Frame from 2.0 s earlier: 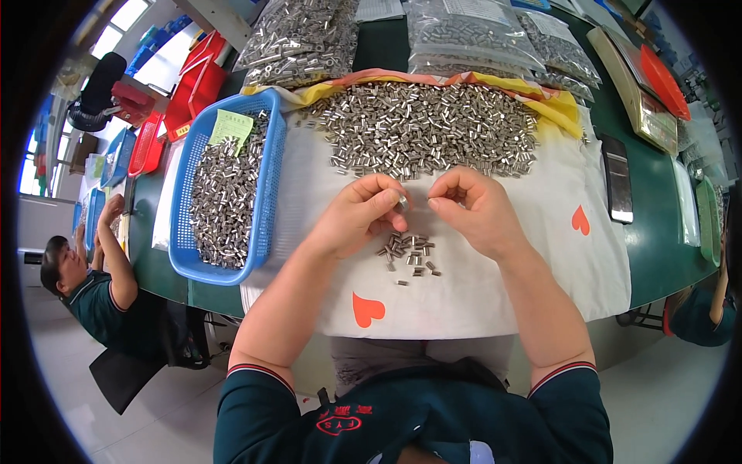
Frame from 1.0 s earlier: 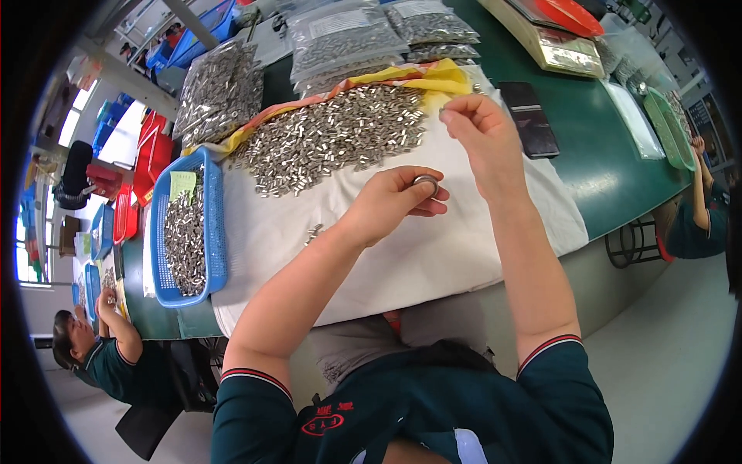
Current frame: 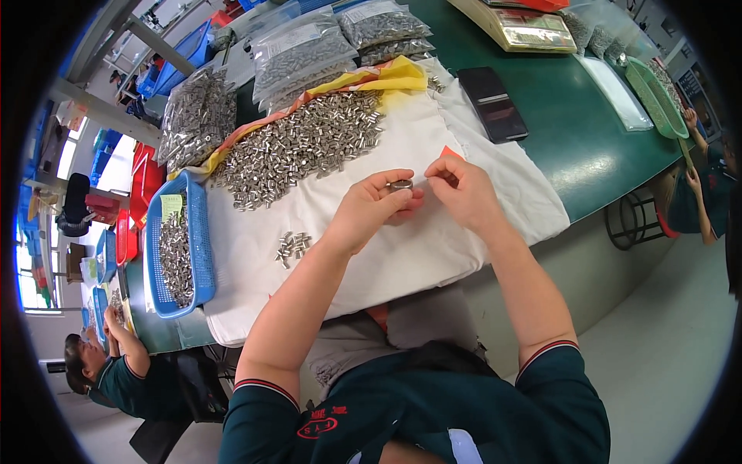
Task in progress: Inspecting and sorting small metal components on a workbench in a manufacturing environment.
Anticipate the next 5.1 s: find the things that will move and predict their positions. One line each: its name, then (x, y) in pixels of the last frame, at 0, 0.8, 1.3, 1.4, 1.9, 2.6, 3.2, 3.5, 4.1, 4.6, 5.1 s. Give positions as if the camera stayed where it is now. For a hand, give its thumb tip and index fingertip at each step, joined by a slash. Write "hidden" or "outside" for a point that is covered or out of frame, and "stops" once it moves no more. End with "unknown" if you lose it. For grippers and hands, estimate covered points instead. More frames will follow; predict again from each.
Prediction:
round metal ring gauge: (399, 186) (416, 188) (418, 185) (419, 183) (420, 206) (412, 206) (418, 209) (408, 197) (399, 198) (405, 197) (398, 190)
small metal cylinder: (422, 180) hidden hidden hidden hidden hidden (430, 198) (421, 199) (408, 197) (409, 197) hidden
left hand: (405, 192)/(411, 176) (412, 191)/(424, 173) (402, 174)/(427, 176) (399, 171)/(426, 174) (389, 171)/(400, 149) (406, 188)/(416, 154) (415, 217)/(416, 203) (414, 205)/(421, 195) (397, 206)/(409, 182) (406, 208)/(413, 185) (398, 195)/(408, 176)
right hand: (436, 182)/(432, 177) (430, 199)/(417, 172) (425, 195)/(415, 170) (428, 194)/(418, 169) (436, 211)/(428, 191) (439, 186)/(432, 179) (438, 202)/(437, 195) (428, 204)/(427, 197) (422, 196)/(416, 192) (421, 199)/(417, 194) (421, 197)/(410, 189)

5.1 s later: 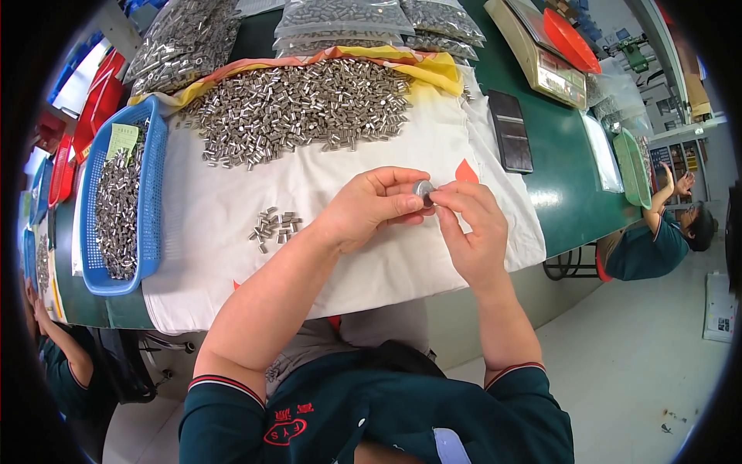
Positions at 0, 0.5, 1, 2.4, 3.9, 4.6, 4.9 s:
round metal ring gauge: (424, 194) (420, 188) (422, 190) (425, 200) (441, 212) (427, 204) (416, 192)
small metal cylinder: (453, 191) (453, 191) (446, 195) (431, 203) hidden hidden (428, 188)
left hand: (417, 197)/(426, 178) (414, 194)/(420, 174) (412, 196)/(421, 176) (422, 207)/(430, 188) (433, 213)/(444, 198) (424, 200)/(436, 194) (415, 193)/(422, 176)
right hand: (442, 207)/(438, 197) (472, 187)/(468, 177) (454, 199)/(451, 195) (439, 206)/(441, 200) (449, 208)/(446, 203) (436, 204)/(434, 199) (439, 193)/(435, 189)

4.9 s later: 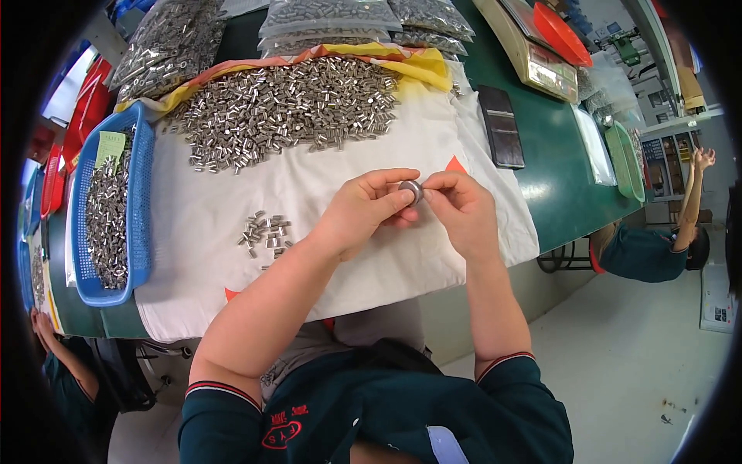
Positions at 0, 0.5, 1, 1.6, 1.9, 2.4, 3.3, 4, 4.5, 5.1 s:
round metal ring gauge: (409, 193) (411, 200) (395, 178) (409, 192) (410, 194) (417, 198) (415, 189) (407, 178) (404, 173) (397, 161)
small metal cylinder: (421, 188) (383, 137) (411, 148) (415, 191) (417, 194) (424, 195) hidden hidden (424, 190) (424, 192)
left hand: (408, 193)/(415, 175) (422, 212)/(425, 192) (393, 185)/(409, 157) (401, 198)/(413, 171) (401, 201)/(413, 172) (409, 201)/(419, 180) (407, 183)/(418, 171) (396, 169)/(407, 161) (387, 163)/(399, 160) (383, 160)/(393, 138)
right hand: (432, 193)/(429, 188) (400, 139)/(396, 133) (411, 160)/(411, 150) (424, 195)/(424, 186) (427, 196)/(428, 191) (431, 198)/(430, 187) (421, 207)/(426, 186) (409, 190)/(412, 174) (425, 196)/(427, 171) (465, 176)/(462, 170)

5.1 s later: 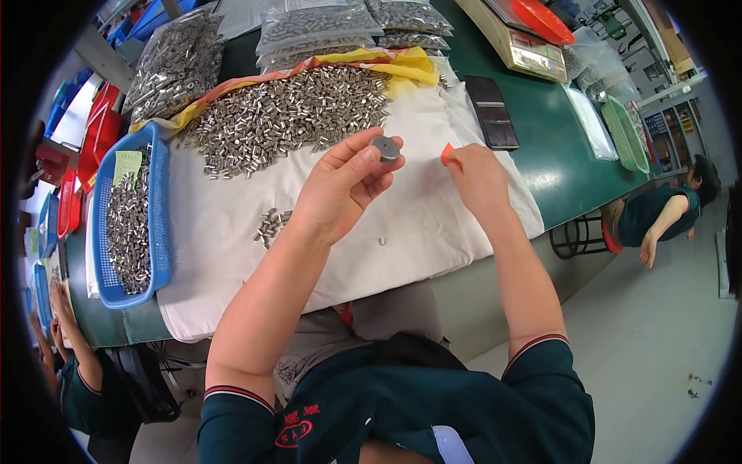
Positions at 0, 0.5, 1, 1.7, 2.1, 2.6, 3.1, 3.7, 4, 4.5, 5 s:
round metal ring gauge: (385, 150) (382, 180) (388, 182) (389, 179) (383, 173) (384, 172) (284, 175) (287, 209) (300, 223) (277, 175) (285, 177)
small metal cylinder: (417, 177) (417, 179) (390, 178) (389, 174) (309, 239) stops
small metal cylinder: hidden hidden hidden hidden hidden hidden hidden hidden hidden (292, 143) (286, 176)
left hand: (371, 149)/(380, 130) (371, 183)/(378, 160) (382, 188)/(388, 166) (385, 182)/(392, 165) (373, 170)/(380, 160) (371, 167)/(383, 156) (263, 175)/(279, 160) (287, 217)/(283, 195) (300, 239)/(301, 214) (275, 186)/(278, 161) (283, 190)/(285, 164)
right hand: (457, 161)/(454, 155) (424, 176)/(411, 169) (406, 180)/(398, 173) (403, 178)/(400, 170) (404, 185)/(396, 170) (402, 251)/(387, 241) (401, 258)/(391, 255) (338, 206)/(332, 199) (324, 147)/(319, 147) (294, 142)/(297, 136) (295, 182)/(291, 175)

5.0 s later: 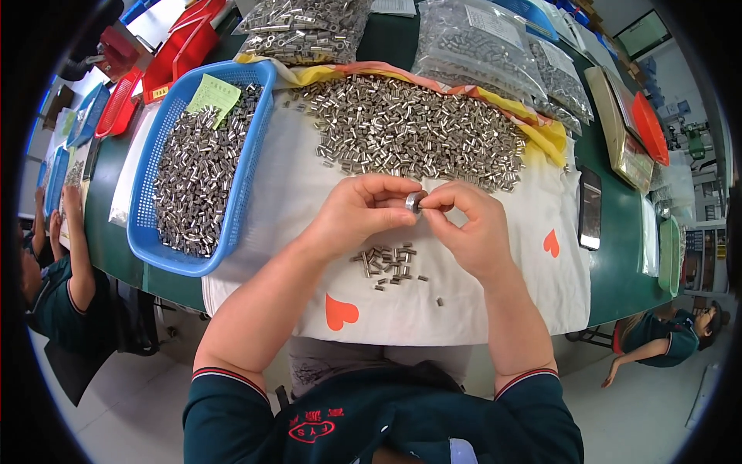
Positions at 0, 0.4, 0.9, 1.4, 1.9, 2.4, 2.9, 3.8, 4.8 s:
round metal ring gauge: (415, 203) (414, 205) (418, 215) (414, 205) (417, 202) (417, 204) (424, 237) (417, 207) (422, 215)
small metal cylinder: hidden hidden (466, 188) (447, 196) (423, 205) (421, 210) hidden hidden hidden
small metal cylinder: hidden hidden hidden hidden hidden hidden (452, 182) (422, 209) (429, 216)
left hand: (410, 216)/(417, 188) (410, 216)/(418, 190) (414, 227)/(423, 202) (412, 217)/(420, 191) (414, 213)/(421, 187) (412, 215)/(421, 188) (423, 253)/(433, 228) (414, 218)/(418, 192) (416, 229)/(426, 201)
right hand: (427, 215)/(427, 206) (431, 211)/(434, 205) (475, 191)/(475, 187) (454, 196)/(453, 193) (433, 209)/(432, 200) (432, 214)/(429, 207) (460, 185)/(460, 182) (431, 214)/(431, 207) (432, 217)/(429, 195)

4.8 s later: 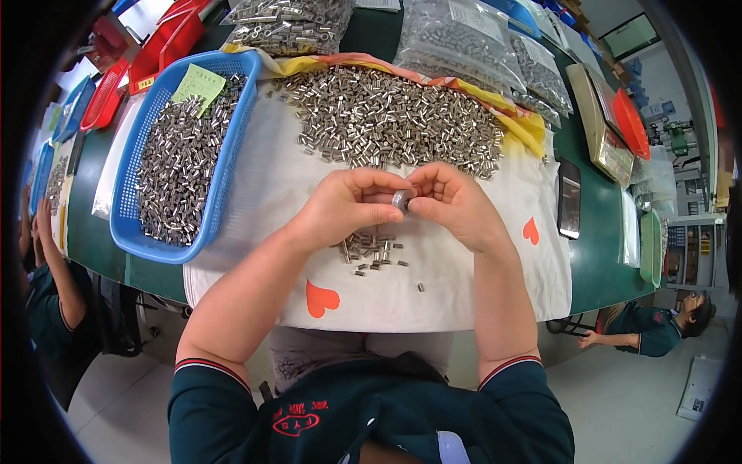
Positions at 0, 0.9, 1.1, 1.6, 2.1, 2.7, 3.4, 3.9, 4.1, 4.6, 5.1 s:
round metal ring gauge: (402, 201) (400, 185) (446, 183) (528, 222) (523, 218) (532, 220) (534, 213) (545, 212) (543, 183) (409, 151) (405, 229)
small metal cylinder: (409, 202) (417, 189) hidden hidden hidden hidden hidden (543, 218) (541, 200) (552, 156) hidden
left hand: (396, 215)/(406, 187) (386, 171)/(395, 166) (442, 177)/(445, 176) (532, 223)/(527, 219) (522, 228)/(529, 212) (529, 229)/(532, 217) (533, 227)/(535, 212) (543, 224)/(539, 209) (543, 198)/(540, 175) (408, 167)/(417, 132) (399, 240)/(414, 221)
right hand: (412, 203)/(409, 182) (415, 200)/(411, 175) (460, 195)/(458, 176) (544, 224)/(529, 203) (534, 215)/(524, 200) (539, 216)/(529, 207) (543, 216)/(534, 204) (547, 218)/(544, 215) (549, 202)/(546, 199) (556, 165)/(552, 161) (455, 194)/(454, 185)

